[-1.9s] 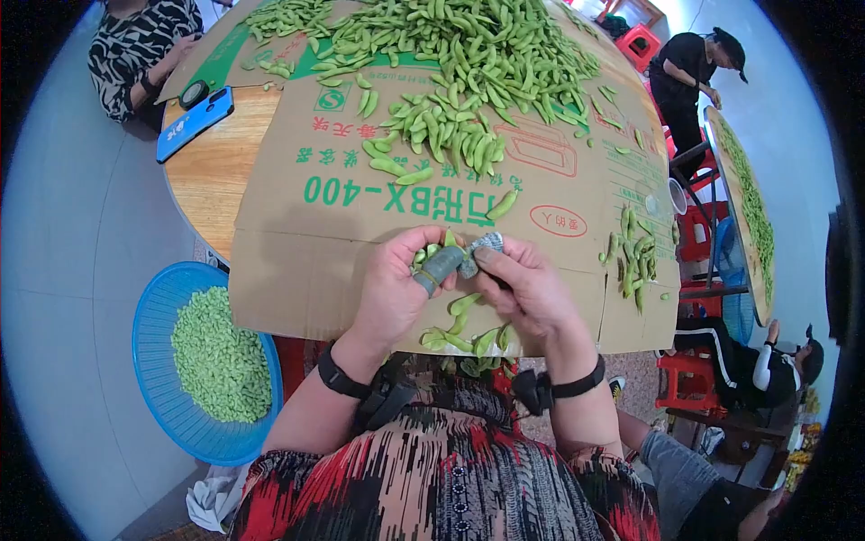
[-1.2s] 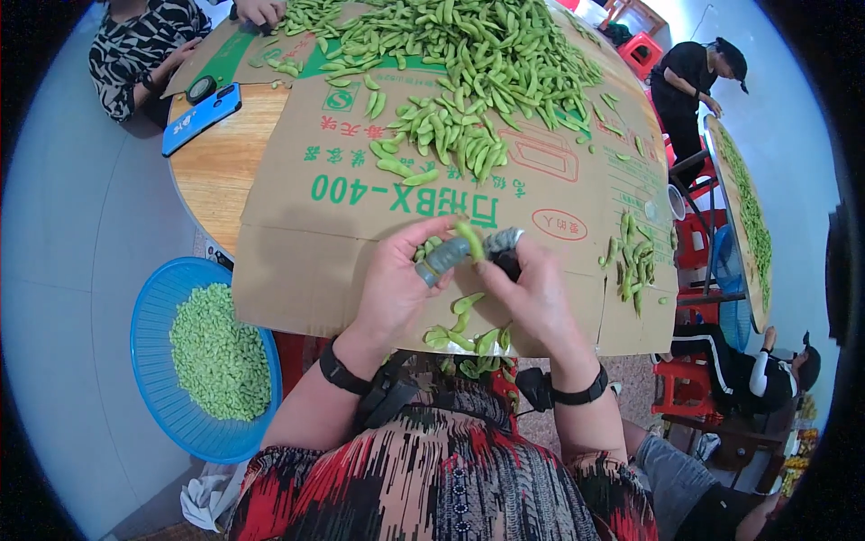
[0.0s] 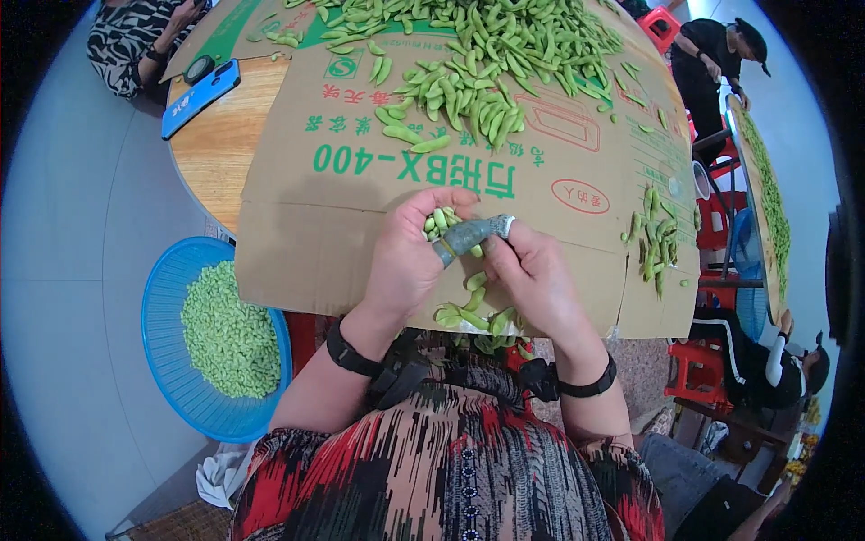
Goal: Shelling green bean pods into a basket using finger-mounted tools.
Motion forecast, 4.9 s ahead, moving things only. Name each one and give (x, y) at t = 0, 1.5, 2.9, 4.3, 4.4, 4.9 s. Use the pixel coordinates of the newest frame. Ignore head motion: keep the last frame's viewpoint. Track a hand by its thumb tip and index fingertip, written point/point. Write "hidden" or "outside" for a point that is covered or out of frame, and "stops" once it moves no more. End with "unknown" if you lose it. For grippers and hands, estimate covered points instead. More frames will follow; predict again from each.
green bean pod: (476, 248) (483, 277) hidden hidden hidden hidden
green bean pod: hidden (500, 197) (479, 188) (479, 188) (483, 226) (477, 247)
handful of shelled beans: (441, 222) (416, 242) hidden hidden hidden hidden
small heap of green pods: (459, 99) (459, 99) (459, 99) (473, 133) (471, 145) (471, 145)
left hand: (476, 227)/(474, 199) (445, 252)/(457, 242) (217, 266)/(200, 228) (464, 206)/(480, 176) (467, 244)/(475, 229) (479, 271)/(496, 244)
right hand: (491, 241)/(485, 245) (521, 210)/(531, 205) (558, 107)/(560, 103) (532, 212)/(541, 199) (510, 241)/(521, 232) (511, 261)/(502, 267)

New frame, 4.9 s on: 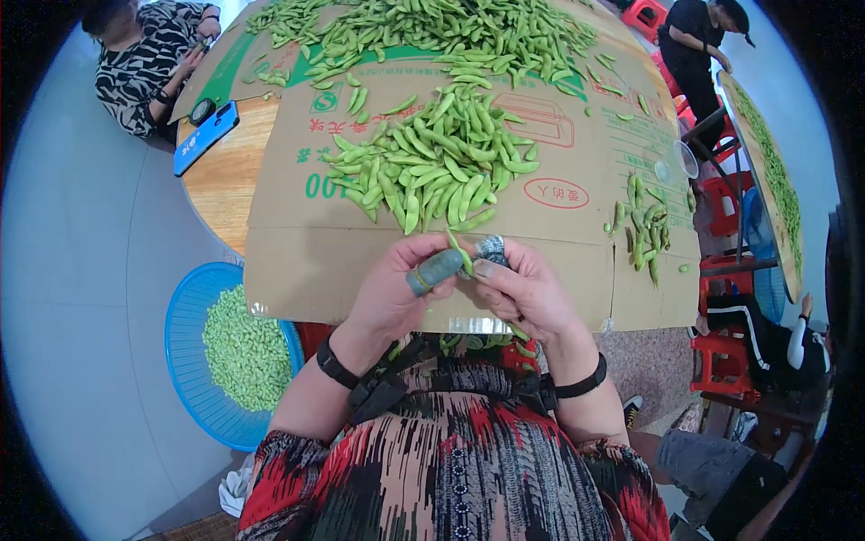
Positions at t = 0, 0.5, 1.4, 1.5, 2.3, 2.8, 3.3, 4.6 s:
green bean pod: (461, 253) (464, 247) (476, 260) (477, 267) (492, 284) (471, 354) hidden hidden
green bean pod: hidden hidden hidden hidden (476, 220) (476, 220) (481, 224) (471, 253)
handful of shelled beans: hidden hidden hidden hidden (453, 251) (413, 234) (423, 247) hidden
left hand: (451, 273)/(468, 247) (464, 262)/(462, 252) (480, 266)/(479, 222) (481, 278)/(481, 247) (470, 264)/(479, 242) (433, 244)/(434, 229) (455, 250)/(460, 238) (460, 256)/(469, 245)
right hand: (482, 261)/(474, 268) (482, 275)/(465, 283) (495, 247)/(492, 249) (491, 253)/(489, 256) (498, 246)/(493, 259) (477, 328)/(469, 325) (495, 241)/(504, 239) (489, 259)/(482, 272)

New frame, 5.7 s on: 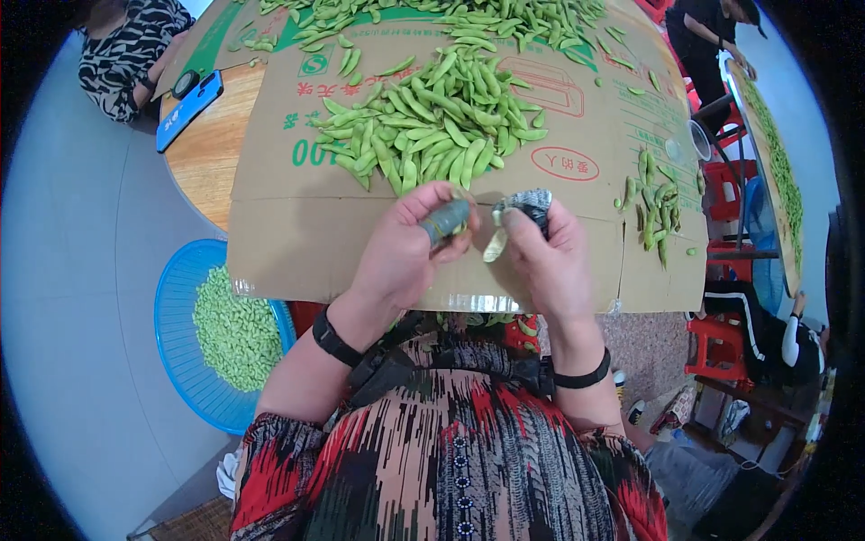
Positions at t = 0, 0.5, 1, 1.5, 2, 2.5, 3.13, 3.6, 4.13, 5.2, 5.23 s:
green bean pod: hidden (454, 173) (457, 171) (456, 224) (453, 222) (458, 231) (461, 246) hidden hidden hidden hidden
green bean pod: hidden hidden hidden (469, 163) (469, 163) (469, 163) (469, 163) (470, 166) (478, 225) (469, 209) (470, 208)
handful of shelled beans: hidden hidden hidden hidden (432, 238) hidden hidden hidden (449, 228) (438, 219) (438, 219)
left hand: (467, 217)/(481, 209) (476, 233)/(487, 218) (426, 217)/(434, 202) (448, 213)/(455, 199) (460, 237)/(466, 228) (447, 228)/(451, 200) (443, 243)/(447, 224) (429, 225)/(440, 209) (469, 231)/(485, 195) (468, 225)/(470, 207) (468, 227)/(471, 208)
right hand: (508, 214)/(505, 220) (489, 219)/(490, 212) (455, 190)/(487, 191) (485, 236)/(474, 251) (477, 243)/(464, 253) (481, 224)/(468, 237) (490, 225)/(484, 227) (502, 180)/(512, 175) (501, 208)/(492, 213) (494, 227)/(480, 232) (498, 227)/(482, 234)

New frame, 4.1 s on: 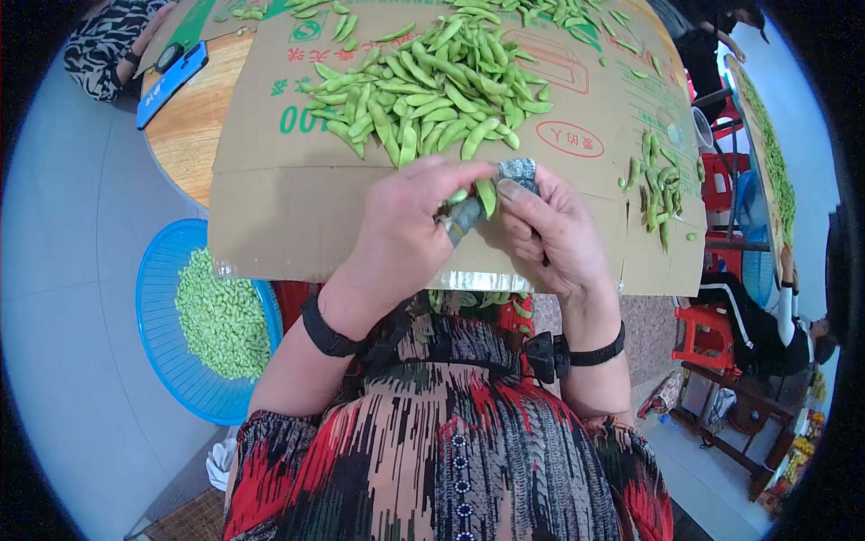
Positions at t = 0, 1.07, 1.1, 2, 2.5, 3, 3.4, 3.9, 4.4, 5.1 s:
green bean pod: (487, 196) (474, 181) (475, 180) (505, 222) (473, 335) hidden hidden hidden hidden hidden
green bean pod: (478, 137) (478, 137) (478, 137) (478, 137) (478, 137) (502, 161) (477, 187) (465, 200) (496, 216) (479, 237)
handful of shelled beans: (453, 200) (440, 190) (440, 190) (429, 200) (422, 206) (447, 185) (430, 187) (438, 207) (439, 221) (441, 239)
left hand: (474, 205)/(492, 165) (472, 197)/(474, 179) (472, 199)/(477, 179) (478, 228)/(502, 195) (418, 168)/(440, 155) (483, 190)/(489, 165) (470, 186)/(471, 170) (477, 222)/(472, 196) (452, 193)/(465, 177) (484, 252)/(494, 223)
right hand: (510, 180)/(500, 185) (500, 201)/(484, 206) (504, 201)/(487, 207) (519, 187)/(522, 208) (510, 201)/(521, 196) (515, 179)/(524, 174) (496, 201)/(495, 235) (489, 220)/(472, 231) (514, 215)/(508, 235) (512, 189)/(522, 184)

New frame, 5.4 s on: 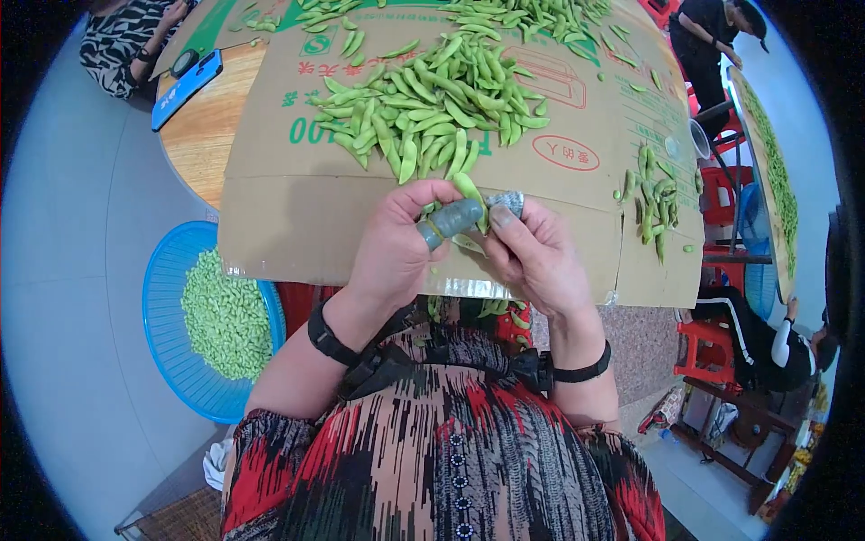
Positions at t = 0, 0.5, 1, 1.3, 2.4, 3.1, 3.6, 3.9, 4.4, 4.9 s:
green bean pod: (470, 195) (469, 205) (476, 204) (479, 205) (472, 205) (492, 178) (473, 189) (475, 192) (472, 180) (487, 184)
handful of shelled beans: (430, 210) (433, 209) (435, 208) hidden hidden (433, 221) (432, 204) (431, 194) (446, 197) (452, 209)
left hand: (462, 215)/(465, 200) (455, 217)/(469, 201) (469, 220)/(475, 195) (466, 218)/(471, 198) (467, 202)/(478, 195) (458, 183)/(483, 168) (460, 207)/(468, 184) (465, 202)/(464, 184) (477, 208)/(482, 191) (478, 211)/(469, 178)
right hand: (496, 211)/(483, 225) (497, 224)/(477, 230) (485, 225)/(480, 229) (512, 207)/(516, 193) (474, 231)/(487, 224) (507, 207)/(496, 211) (502, 209)/(489, 225) (502, 211)/(483, 224) (496, 211)/(475, 205) (509, 191)/(506, 188)

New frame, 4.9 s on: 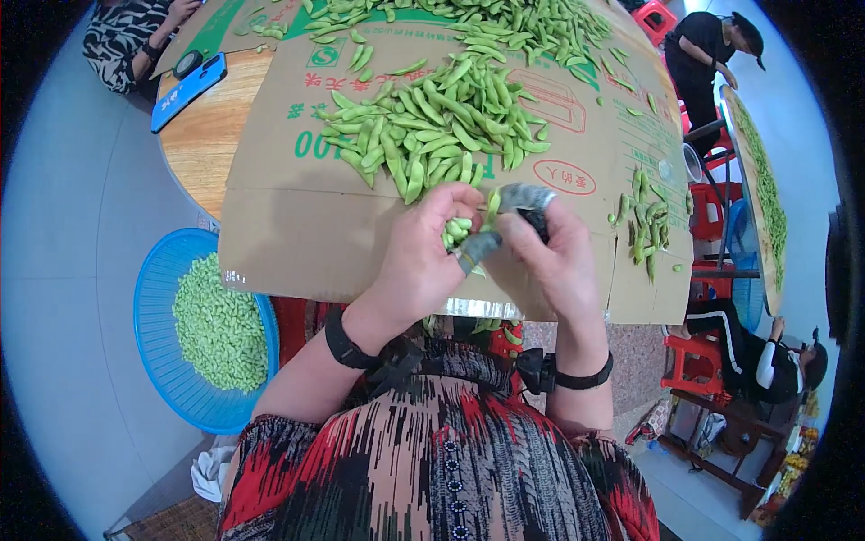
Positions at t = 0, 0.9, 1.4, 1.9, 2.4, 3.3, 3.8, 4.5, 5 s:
green bean pod: (492, 208) (549, 236) (562, 243) (579, 253) (579, 253) (579, 253) hidden hidden hidden
green bean pod: hidden (466, 176) (477, 184) (485, 214) (478, 217) (498, 266) (543, 212) (599, 225) (599, 225)
green bean pod: hidden hidden hidden (497, 181) (497, 181) (497, 181) (497, 181) (492, 193) (430, 276)
handful of shelled beans: (456, 231) (424, 224) (426, 233) (438, 218) (451, 227) (445, 240) (427, 227) (434, 290) hidden
left hand: (480, 234)/(473, 201) (425, 186)/(438, 194) (426, 193)/(445, 186) (475, 226)/(476, 201) (484, 244)/(489, 216) (480, 256)/(494, 235) (464, 245)/(463, 225) (438, 292)/(445, 283) (209, 289)/(211, 261)
right hand: (512, 215)/(508, 212) (578, 234)/(579, 219) (504, 207)/(510, 199) (508, 240)/(491, 252) (496, 240)/(478, 235) (513, 232)/(502, 234) (570, 200)/(562, 201) (510, 194)/(521, 191) (453, 289)/(450, 280)

